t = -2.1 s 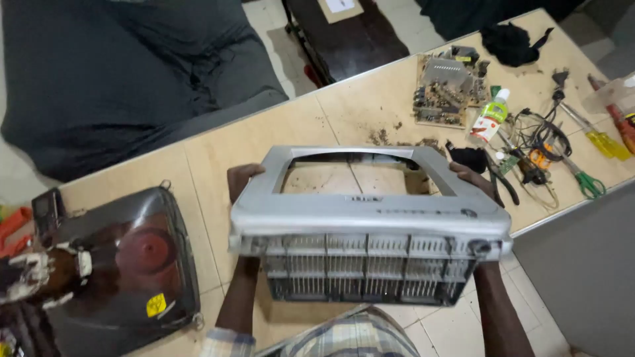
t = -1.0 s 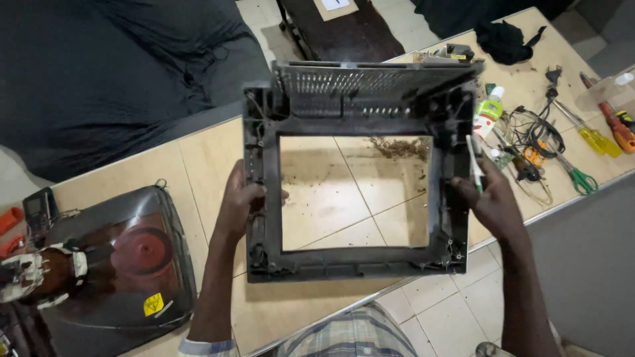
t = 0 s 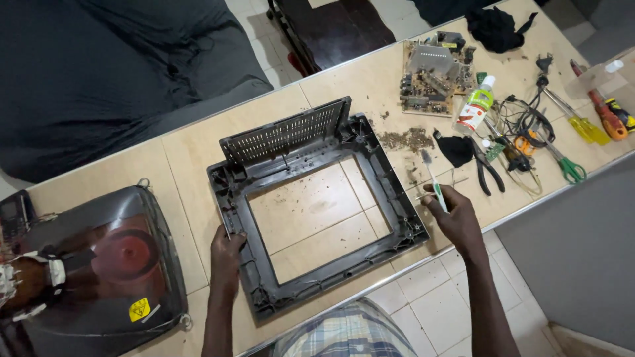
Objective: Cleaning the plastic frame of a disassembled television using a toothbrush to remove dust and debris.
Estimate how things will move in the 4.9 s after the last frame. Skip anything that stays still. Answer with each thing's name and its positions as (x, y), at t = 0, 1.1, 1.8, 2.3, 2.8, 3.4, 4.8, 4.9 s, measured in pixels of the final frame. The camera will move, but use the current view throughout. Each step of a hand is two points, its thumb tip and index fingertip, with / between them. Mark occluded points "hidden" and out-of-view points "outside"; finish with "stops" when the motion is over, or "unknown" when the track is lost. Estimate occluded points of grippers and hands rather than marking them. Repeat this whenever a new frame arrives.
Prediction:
plastic television frame: (316, 210) (309, 205) (306, 203) (307, 202) stops
green and white toothbrush: (436, 184) (386, 199) (393, 189) (394, 188) (395, 185) hidden (395, 144) (392, 147)
left hand: (243, 230)/(229, 217) (340, 129)/(339, 100) (334, 121)/(340, 104) (344, 113)/(340, 105) (338, 112)/(340, 107) (346, 104)/(339, 104) (338, 112)/(342, 104) (339, 111)/(346, 102)
right hand: (425, 197)/(423, 189) (392, 231)/(389, 206) (405, 221)/(396, 203) (406, 213)/(404, 203) (406, 201)/(398, 192) (393, 158)/(393, 158) (402, 143)/(398, 145) (399, 145)/(396, 148)

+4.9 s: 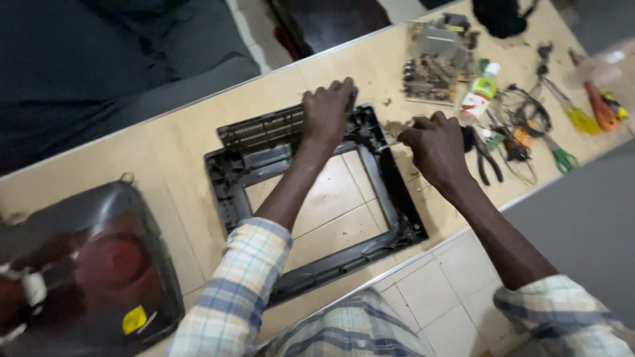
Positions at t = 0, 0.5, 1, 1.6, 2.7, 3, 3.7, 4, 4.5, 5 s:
green and white toothbrush: (399, 142) (446, 131) (426, 148) (406, 136) (401, 158) (423, 169) (417, 180) (424, 146) (393, 146) (408, 166)
left hand: (343, 101)/(351, 93) (327, 113)/(344, 97) (332, 113)/(345, 96) (338, 108)/(346, 94) (330, 114)/(345, 95) (331, 115)/(344, 96) (329, 120)/(342, 97) (330, 115)/(346, 97) (323, 117)/(348, 98) (339, 111)/(349, 95)
right hand: (407, 140)/(404, 143) (468, 143)/(462, 131) (429, 147)/(434, 142) (402, 132)/(402, 130) (393, 154)/(391, 157) (420, 172)/(414, 164) (424, 178)/(411, 174) (418, 145)/(415, 139) (412, 149)/(391, 146) (415, 169)/(406, 168)

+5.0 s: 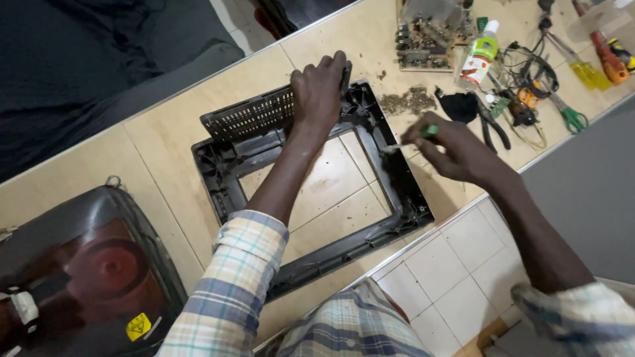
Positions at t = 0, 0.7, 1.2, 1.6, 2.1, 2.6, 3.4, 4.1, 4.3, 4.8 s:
green and white toothbrush: (411, 140) (401, 125) (399, 123) (399, 130) (405, 137) (412, 147) (414, 161) (422, 168) (416, 154) (425, 165)
right hand: (418, 142)/(408, 143) (401, 120)/(399, 130) (392, 119)/(393, 117) (398, 128)/(398, 128) (407, 131)/(401, 132) (417, 139)/(408, 142) (423, 158)/(413, 161) (430, 169)/(419, 174) (424, 155)/(413, 158) (433, 163)/(425, 168)

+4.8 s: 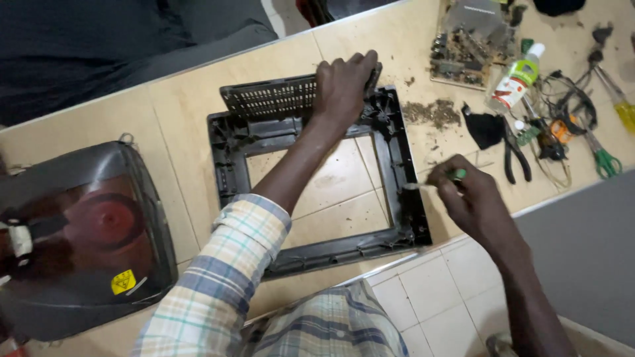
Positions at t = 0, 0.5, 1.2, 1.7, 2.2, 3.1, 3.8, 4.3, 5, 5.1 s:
green and white toothbrush: (435, 181) (461, 202) (435, 222) (428, 191) (419, 183) (421, 171) (425, 143) (432, 138) (450, 149) (446, 147)
left hand: (347, 85)/(365, 68) (343, 95)/(371, 70) (336, 86)/(368, 73) (343, 90)/(374, 69) (348, 88)/(375, 79) (343, 90)/(370, 75) stops
right hand: (444, 181)/(435, 185) (470, 204)/(459, 203) (431, 227)/(423, 223) (427, 190)/(421, 190) (419, 183)/(410, 180) (431, 156)/(424, 165) (445, 117)/(430, 129) (443, 120)/(434, 128) (478, 143)/(455, 157) (473, 141)/(454, 152)

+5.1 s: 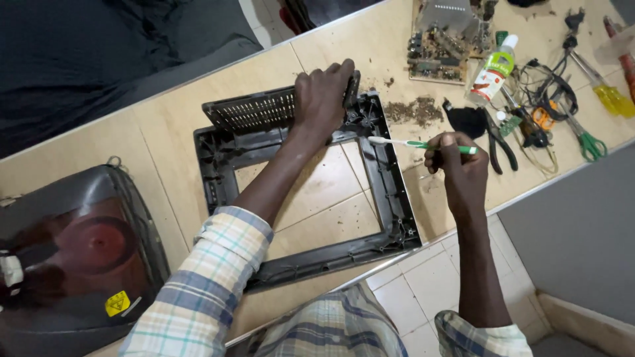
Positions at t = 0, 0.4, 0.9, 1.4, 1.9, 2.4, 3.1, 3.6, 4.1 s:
green and white toothbrush: (422, 145) (408, 128) (371, 132) (350, 107) (323, 111) (344, 122) (300, 187) (414, 220) (476, 223)
left hand: (318, 99)/(344, 81) (325, 98)/(321, 61) (298, 108)/(294, 94) (302, 104)/(295, 78) (300, 101)/(293, 86) (303, 104)/(290, 87) (298, 102)/(293, 86) (296, 107)/(290, 91) (399, 233)/(386, 175)
right hand: (445, 136)/(430, 148) (428, 123)/(424, 123) (397, 139)/(384, 131) (368, 104)/(361, 99) (344, 114)/(334, 102) (362, 125)/(347, 117) (321, 186)/(309, 180) (443, 231)/(429, 216) (498, 239)/(490, 226)

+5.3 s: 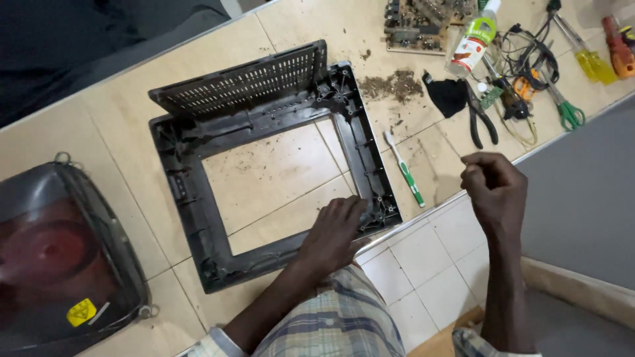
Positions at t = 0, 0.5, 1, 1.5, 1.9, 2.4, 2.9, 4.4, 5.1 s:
thin metal rod: (454, 149) (419, 191) (416, 186) (430, 195) (415, 200) (433, 204) (442, 209) (446, 213) (454, 219)
left hand: (369, 242)/(369, 203) (370, 241)/(369, 206) (370, 242)/(369, 205) (369, 242)/(369, 203) (369, 240)/(369, 203) (368, 242)/(371, 202) (380, 199)/(371, 208) (378, 237)/(371, 200) (375, 236)/(373, 201)
right hand: (475, 169)/(463, 162) (417, 185)/(413, 192) (422, 179)/(415, 181) (442, 197)/(432, 205) (429, 205)/(418, 209) (463, 213)/(442, 213) (458, 214)/(439, 212) (454, 212)/(440, 213) (468, 219)/(450, 220)

